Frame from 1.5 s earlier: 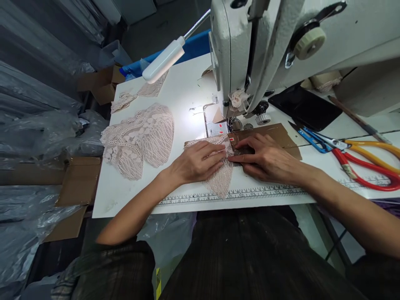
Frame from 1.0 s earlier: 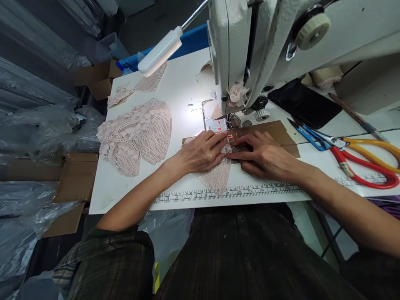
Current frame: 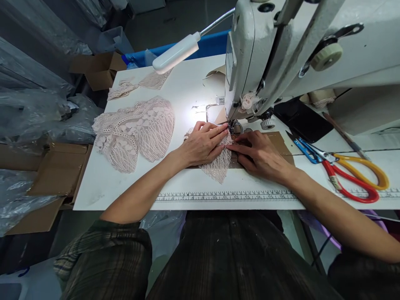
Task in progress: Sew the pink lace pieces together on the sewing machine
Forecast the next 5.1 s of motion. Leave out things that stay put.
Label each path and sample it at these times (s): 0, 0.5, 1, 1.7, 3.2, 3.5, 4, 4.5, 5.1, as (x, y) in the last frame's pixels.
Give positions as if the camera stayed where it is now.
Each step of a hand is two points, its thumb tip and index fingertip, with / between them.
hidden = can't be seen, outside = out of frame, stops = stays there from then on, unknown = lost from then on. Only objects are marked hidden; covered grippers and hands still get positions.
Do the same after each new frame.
pink lace piece: (216, 157) (218, 156) (220, 157) (220, 152) (217, 142) (216, 137) (214, 136) (216, 132) (216, 133)
left hand: (223, 147)/(229, 135) (224, 146)/(230, 134) (226, 146)/(231, 139) (228, 147)/(230, 138) (220, 153)/(227, 138) (224, 164)/(222, 156) (222, 156)/(220, 156) (224, 148)/(227, 146) (225, 157)/(227, 158)
right hand: (239, 155)/(227, 149) (238, 155)/(227, 149) (241, 155)/(228, 149) (240, 152)/(228, 143) (242, 151)/(229, 143) (248, 147)/(235, 138) (233, 161)/(229, 152) (237, 161)/(224, 155) (245, 157)/(235, 159)

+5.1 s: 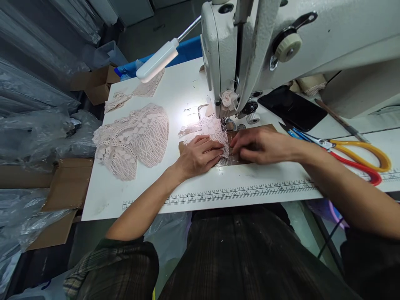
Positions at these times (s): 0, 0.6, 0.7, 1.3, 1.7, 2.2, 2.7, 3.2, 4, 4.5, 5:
left hand: (220, 156)/(223, 156) (222, 158)/(224, 157) (222, 158)/(223, 157) (223, 158)/(221, 159) (220, 153)/(222, 154) (221, 151)/(223, 149) (221, 150)/(223, 150) (222, 149)/(224, 148) (220, 151)/(221, 153) stops
right hand: (239, 153)/(230, 157) (237, 144)/(224, 140) (237, 145)/(223, 141) (238, 146)/(225, 146) (236, 145)/(224, 141) (244, 133)/(234, 128) (242, 135)/(232, 133) (238, 141)/(225, 136) (238, 142)/(223, 137) (238, 145)/(224, 142) (236, 145)/(224, 143)

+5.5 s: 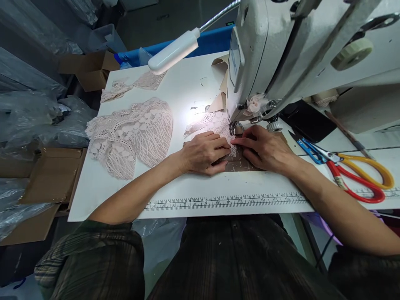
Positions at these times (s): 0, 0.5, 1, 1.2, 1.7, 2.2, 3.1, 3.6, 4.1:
pink lace piece: (214, 126) (212, 125) (210, 122) (210, 121) (210, 118) (210, 116) (208, 112) stops
left hand: (227, 161)/(229, 155) (227, 157)/(229, 150) (228, 157)/(229, 142) (228, 157)/(231, 141) (229, 156)/(231, 136) (229, 154)/(232, 135) (227, 146)/(229, 128) stops
right hand: (242, 150)/(232, 142) (242, 149)/(231, 140) (241, 149)/(232, 140) (240, 149)/(231, 140) (244, 146)/(235, 137) (247, 129)/(246, 134) (251, 136)/(247, 134) (255, 137)/(249, 135) (256, 137)/(247, 133)

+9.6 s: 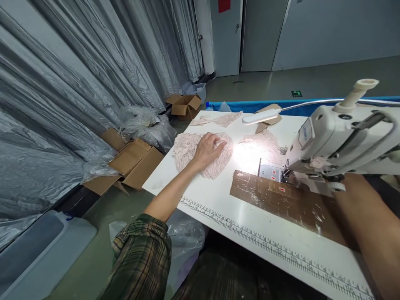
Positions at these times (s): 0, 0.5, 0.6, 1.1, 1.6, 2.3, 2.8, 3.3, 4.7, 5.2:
pink lace piece: (201, 153) (203, 154) (204, 154) (247, 188) (250, 193) (252, 204) (285, 205) (288, 205) (254, 193) (255, 194)
left hand: (224, 144)/(219, 145) (216, 148)/(213, 155) (225, 153)/(221, 159) (252, 188)/(266, 179) (246, 182)/(247, 184) (247, 192)/(247, 196) (256, 184)/(256, 185) (265, 213)/(272, 195) (258, 188)/(255, 172) (259, 190)/(254, 172)

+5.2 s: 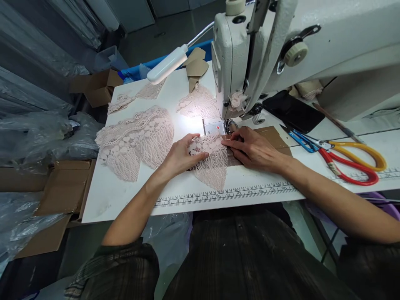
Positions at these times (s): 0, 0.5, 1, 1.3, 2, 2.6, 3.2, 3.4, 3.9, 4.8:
pink lace piece: (210, 158) (210, 159) (210, 159) (212, 166) (217, 159) (218, 157) (218, 154) (218, 153) (218, 145) (216, 139)
left hand: (209, 155)/(202, 138) (209, 153)/(199, 136) (204, 143)/(198, 132) (223, 150)/(223, 141) (223, 150)/(227, 135) (225, 149)/(228, 135) (225, 151)/(228, 141) (226, 150)/(228, 139) (226, 142)/(226, 132) (219, 155)/(219, 147)
right hand: (233, 150)/(221, 144) (236, 156)/(223, 154) (236, 156)/(223, 154) (235, 156)/(223, 154) (238, 152)/(227, 148) (237, 150)/(226, 147) (237, 150)/(226, 145) (236, 149)/(227, 143) (236, 146)/(225, 139) (256, 145)/(242, 140)

